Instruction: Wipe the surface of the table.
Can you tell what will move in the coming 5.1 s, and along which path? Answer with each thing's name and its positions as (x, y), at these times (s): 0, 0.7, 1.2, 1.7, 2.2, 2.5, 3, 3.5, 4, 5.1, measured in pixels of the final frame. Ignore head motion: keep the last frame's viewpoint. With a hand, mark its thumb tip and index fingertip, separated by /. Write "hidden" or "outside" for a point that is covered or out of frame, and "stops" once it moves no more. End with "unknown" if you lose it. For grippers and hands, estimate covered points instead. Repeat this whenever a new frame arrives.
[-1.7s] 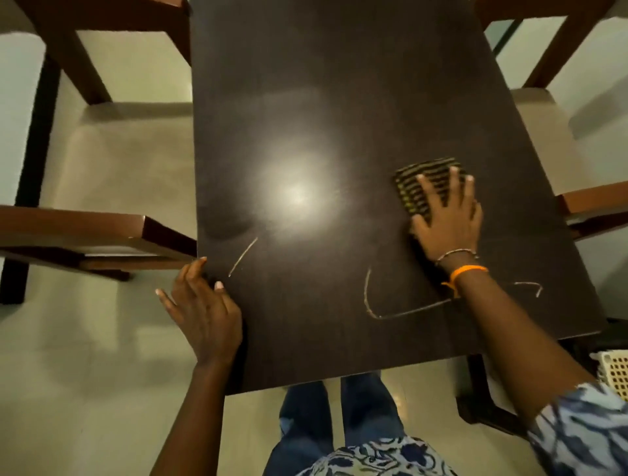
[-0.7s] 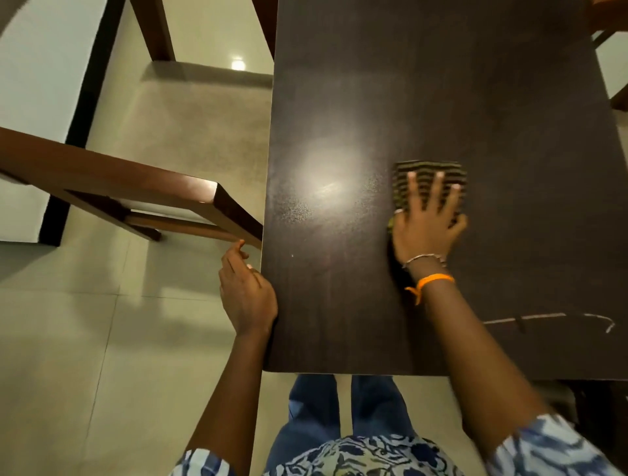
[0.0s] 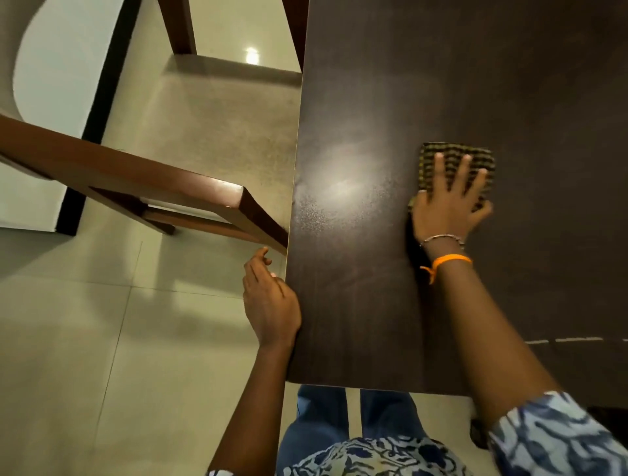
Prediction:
dark striped folded cloth: (455, 177) (461, 179) (395, 240) (312, 284) (479, 283) (313, 331) (480, 325) (478, 354) (378, 346) (565, 318)
left hand: (271, 276)/(263, 251) (270, 281)/(270, 256) (274, 308)/(271, 288) (275, 311)/(270, 288) (275, 361)/(281, 347) (280, 381)/(280, 350) (297, 385)/(278, 345) (357, 390)/(327, 322) (350, 376)/(337, 310) (355, 383)/(322, 306)
right hand: (423, 196)/(440, 158) (435, 200)/(451, 162) (386, 278)/(381, 237) (301, 330)/(296, 283) (441, 302)/(462, 260) (298, 373)/(287, 330) (439, 341)/(465, 302) (459, 392)/(461, 342) (349, 382)/(358, 333) (537, 331)/(554, 294)

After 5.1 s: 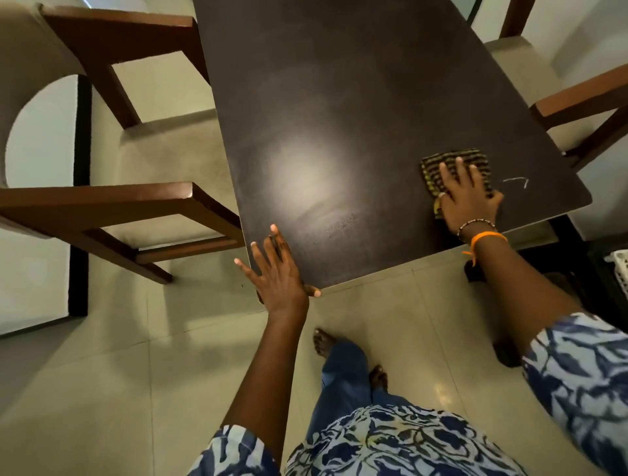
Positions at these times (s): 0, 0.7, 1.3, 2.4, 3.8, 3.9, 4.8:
dark striped folded cloth: (455, 179) (446, 165) (372, 164) (491, 104) (523, 131) (499, 150) (387, 235)
left hand: (322, 286)/(268, 228) (337, 264)/(294, 207) (342, 228)/(303, 173) (422, 203)/(376, 168) (463, 239)/(423, 189) (462, 239)/(423, 189) (402, 289)/(370, 246)
right hand: (442, 197)/(442, 167) (434, 184)/(433, 154) (367, 188)/(355, 160) (468, 121)/(475, 91) (515, 157)/(511, 125) (483, 179)/(482, 143) (388, 273)/(368, 237)

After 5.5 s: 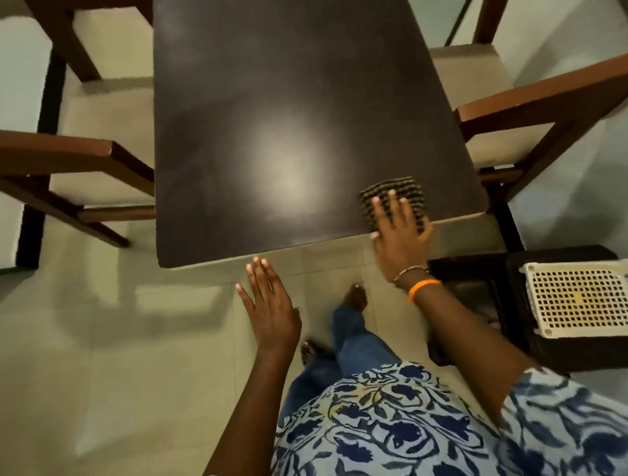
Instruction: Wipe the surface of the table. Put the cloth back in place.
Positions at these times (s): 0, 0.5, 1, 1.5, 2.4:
dark striped folded cloth: (392, 205) (180, 245) (378, 210) (467, 219) (598, 286)
left hand: (294, 300)/(260, 260) (214, 366)/(178, 330) (329, 294)/(308, 253) (416, 278)/(410, 283) (607, 258)/(595, 271)
right hand: (376, 234)/(379, 196) (186, 281)/(157, 252) (383, 238)/(365, 209) (464, 244)/(476, 205) (610, 291)/(611, 282)

